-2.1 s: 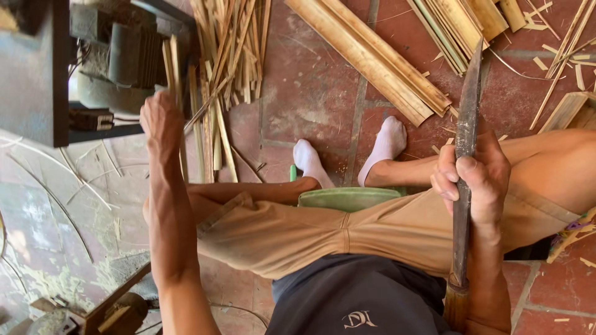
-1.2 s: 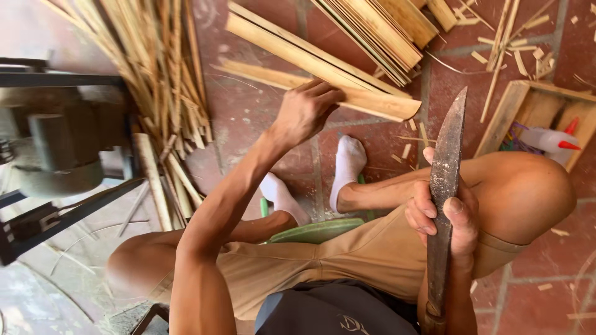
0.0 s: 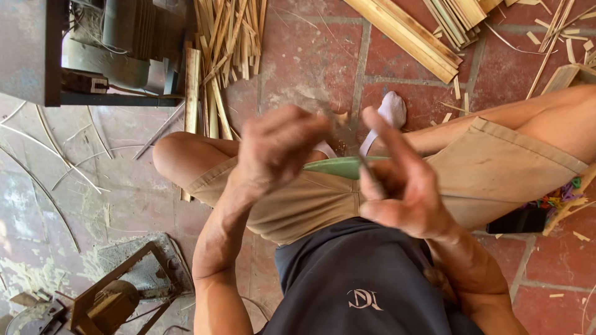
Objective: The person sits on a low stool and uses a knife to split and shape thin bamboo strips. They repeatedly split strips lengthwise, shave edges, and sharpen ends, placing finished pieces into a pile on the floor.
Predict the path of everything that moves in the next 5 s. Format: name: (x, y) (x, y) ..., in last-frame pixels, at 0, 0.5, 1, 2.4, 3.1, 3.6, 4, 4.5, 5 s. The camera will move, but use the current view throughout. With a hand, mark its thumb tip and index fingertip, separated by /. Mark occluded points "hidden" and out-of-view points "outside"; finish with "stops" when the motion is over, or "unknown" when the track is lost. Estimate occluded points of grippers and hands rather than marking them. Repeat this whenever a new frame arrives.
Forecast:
long knife with wooden handle: (374, 181) (428, 177) (441, 189) (383, 194) (405, 195) (391, 198) (402, 209) (400, 198) (387, 199)
wide curved bamboo slat: (328, 121) (303, 65) (360, 103) (369, 113) (391, 117) (380, 117) (376, 119) (390, 107) (383, 116)
left hand: (314, 135)/(319, 122) (155, 60)/(155, 45) (213, 91)/(210, 86) (340, 150)/(359, 135) (354, 136)/(356, 120) (344, 146)/(356, 136) (367, 147)/(385, 139) (349, 139)/(346, 122) (340, 145)/(353, 135)
right hand: (369, 207)/(376, 118) (420, 150)/(399, 110) (430, 160)/(410, 142) (362, 211)/(370, 136) (368, 161)/(384, 107) (364, 207)/(378, 122) (363, 217)/(379, 114) (359, 159)/(373, 108) (363, 207)/(391, 119)

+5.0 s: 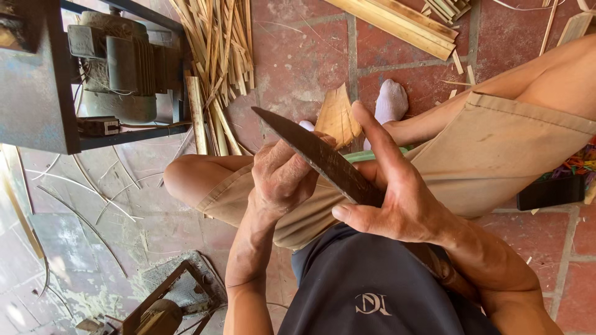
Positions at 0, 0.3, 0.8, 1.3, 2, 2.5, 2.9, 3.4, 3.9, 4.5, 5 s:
long knife with wooden handle: (374, 198) (391, 217) (398, 181) (379, 200) (380, 193) (381, 188) (371, 187) (369, 196) (387, 159) (455, 95) (491, 69)
wide curved bamboo slat: (335, 123) (348, 124) (342, 104) (343, 119) (338, 103) (350, 107) (346, 108) (341, 111) (335, 94) (184, 115) (217, 141)
greenish bamboo slat: (386, 20) (386, 20) (386, 20) (386, 20) (386, 20) (386, 20) (386, 20) (386, 20) (386, 20) (386, 20) (346, 32)
left hand: (319, 150)/(326, 140) (328, 169)/(339, 154) (331, 121)/(330, 113) (330, 149)/(332, 144) (321, 114)/(333, 96) (338, 133)/(331, 122) (333, 144)/(335, 127) (345, 142)/(345, 133) (332, 103)/(333, 92) (176, 100)/(181, 106) (385, 77)/(395, 63)
right hand: (351, 210)/(368, 114) (349, 201)/(371, 85) (358, 158)/(388, 79) (354, 207)/(379, 102) (350, 136)/(368, 52) (359, 190)/(377, 82) (349, 198)/(373, 92) (355, 215)/(371, 95) (356, 125)/(363, 79) (454, 67)/(440, 43) (507, 51)/(479, 37)

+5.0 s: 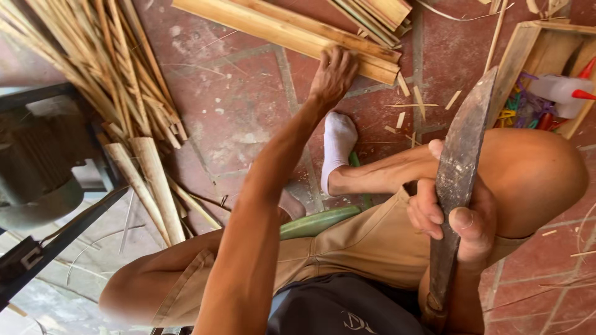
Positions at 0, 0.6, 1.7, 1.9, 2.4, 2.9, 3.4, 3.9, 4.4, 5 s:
long knife with wooden handle: (450, 219) (408, 316) (396, 305) (410, 319) (386, 208) (354, 334) outside outside (347, 322) outside
greenish bamboo slat: (284, 35) (276, 151) (311, 204) (325, 215) outside outside outside outside outside (269, 328)
narrow pale bamboo strip: hidden (306, 138) (378, 143) (394, 161) (391, 120) (354, 120) stops
left hand: (340, 81)/(349, 62) (295, 168)/(288, 150) (296, 230)/(289, 212) (290, 237)/(293, 225) (155, 277)/(150, 266) (245, 300)/(234, 304) outside outside (266, 323)/outside outside
right hand: (467, 215)/(437, 144) (415, 319)/(376, 218) (377, 255)/(367, 210) (406, 256)/(352, 230) (349, 133)/(338, 153) (335, 323)/(311, 278) outside/(313, 307) outside/(296, 313) (303, 307)/(294, 262) outside/(308, 316)

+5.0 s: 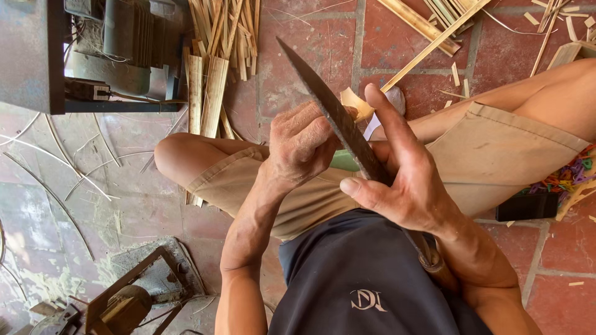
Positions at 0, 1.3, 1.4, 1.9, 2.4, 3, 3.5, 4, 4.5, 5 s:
long knife with wooden handle: (380, 177) (514, 102) (513, 101) (521, 103) (457, 158) (413, 181) (408, 181) (398, 200) (396, 205) (413, 195)
greenish bamboo slat: (352, 104) (206, 131) stops
narrow pale bamboo strip: (417, 61) (417, 61) (417, 61) (461, 15) (388, 42) (339, 93) (345, 81) (332, 43) (327, 41) (315, 66)
left hand: (338, 130)/(344, 119) (264, 96)/(249, 83) (327, 120)/(323, 110) (393, 89)/(394, 87) (384, 66)/(397, 35) (368, 111)/(373, 100) (370, 118)/(377, 104) (366, 114)/(370, 98) (369, 111)/(371, 96) (379, 123)/(378, 102)
right hand: (362, 191)/(386, 108) (539, 63)/(515, 46) (536, 65)/(515, 51) (546, 67)/(516, 54) (489, 118)/(433, 122) (427, 180)/(389, 164) (421, 198)/(387, 154) (407, 226)/(386, 161) (393, 230)/(413, 147) (415, 222)/(409, 147)

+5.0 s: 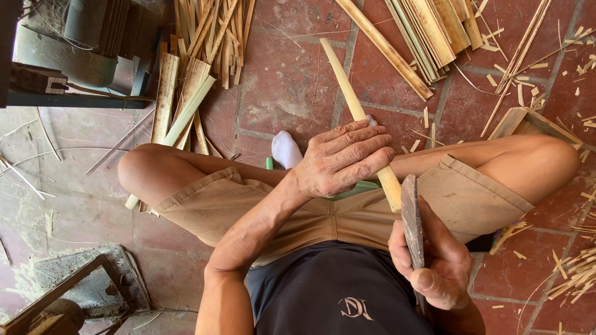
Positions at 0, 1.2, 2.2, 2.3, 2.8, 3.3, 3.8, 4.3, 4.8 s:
long knife with wooden handle: (414, 247) (393, 228) (404, 200) (410, 215) (414, 212) (405, 208) (460, 241) (512, 280) (424, 236)
narrow pale bamboo strip: (361, 121) (334, 17) outside (386, 59) (354, 125) (358, 134) (379, 141) (362, 160) (356, 127)
left hand: (388, 168)/(393, 150) (342, 57)/(357, 60) (370, 56)/(375, 20) (369, 94)/(372, 62) (351, 134)/(356, 118) (354, 139)/(358, 127) (369, 172)/(383, 148) (362, 152)/(368, 146) (342, 114)/(347, 124)
right hand: (421, 280)/(410, 193) (394, 206)/(371, 183) (405, 168)/(391, 175) (411, 171)/(393, 181) (431, 196)/(383, 179) (422, 199)/(382, 188) (466, 201)/(416, 109) (543, 296)/(459, 199) (424, 201)/(431, 147)

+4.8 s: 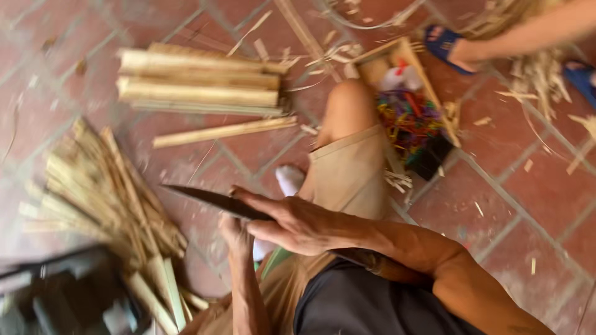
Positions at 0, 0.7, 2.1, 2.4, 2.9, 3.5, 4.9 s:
long knife with wooden handle: (298, 234) (321, 205) (349, 213) (330, 172) (387, 117) (314, 142) (283, 204)
narrow pale bamboo strip: (248, 199) (227, 181) (148, 190) (129, 297) (167, 245) hidden hidden
narrow tan bamboo strip: (225, 131) (225, 131) (225, 131) (225, 131) (225, 131) (229, 130) (146, 257)
left hand: (233, 199)/(243, 201) (245, 222)/(243, 214) (191, 278)/(200, 275) outside (168, 308)/(162, 305) (267, 133)/(270, 131) (256, 221)/(240, 214)
right hand: (266, 222)/(243, 190) (310, 188)/(265, 171) (281, 166)/(297, 193) (293, 138)/(283, 153) (344, 73)/(347, 88) (307, 124)/(305, 146) (259, 192)/(242, 186)

